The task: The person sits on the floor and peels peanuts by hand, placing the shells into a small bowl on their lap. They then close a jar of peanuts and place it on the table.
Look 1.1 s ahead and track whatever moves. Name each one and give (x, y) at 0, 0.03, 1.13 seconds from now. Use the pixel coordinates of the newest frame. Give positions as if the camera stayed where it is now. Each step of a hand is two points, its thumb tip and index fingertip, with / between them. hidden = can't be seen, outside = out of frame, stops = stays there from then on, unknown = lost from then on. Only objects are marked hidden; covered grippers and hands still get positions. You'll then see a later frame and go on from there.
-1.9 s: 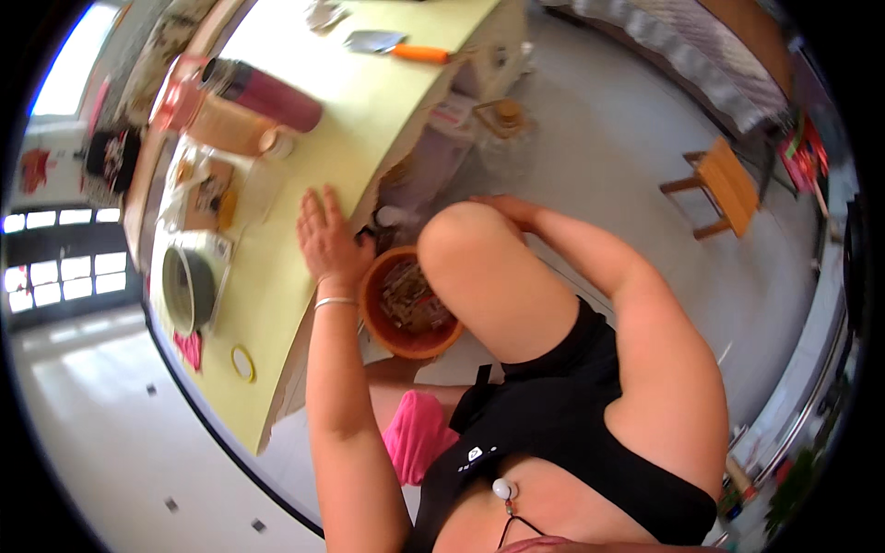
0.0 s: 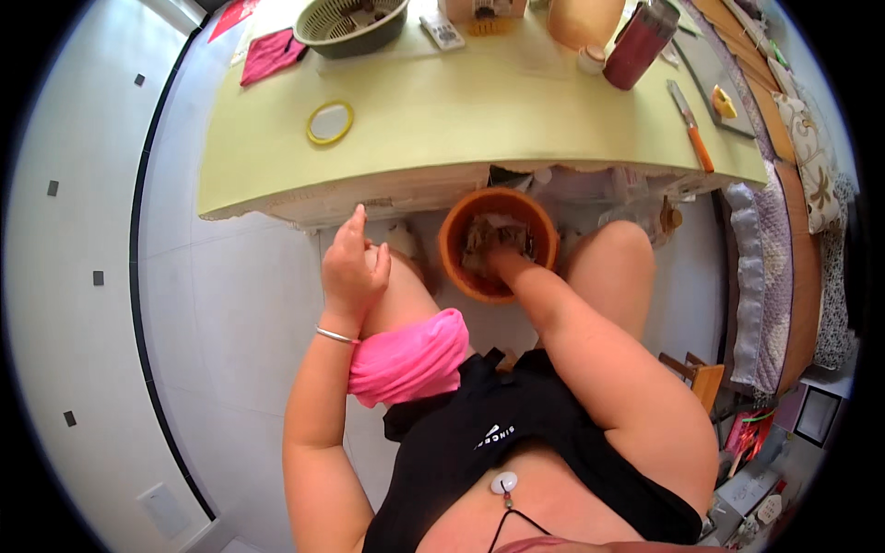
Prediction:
crumpled paper and food scraps: (487, 241) (489, 239) (498, 262)
left hand: (384, 249)/(362, 208) (385, 247)/(364, 206) (406, 222)/(390, 193)
right hand: (485, 274)/(483, 251) (488, 272)/(486, 251) (582, 219)/(587, 211)

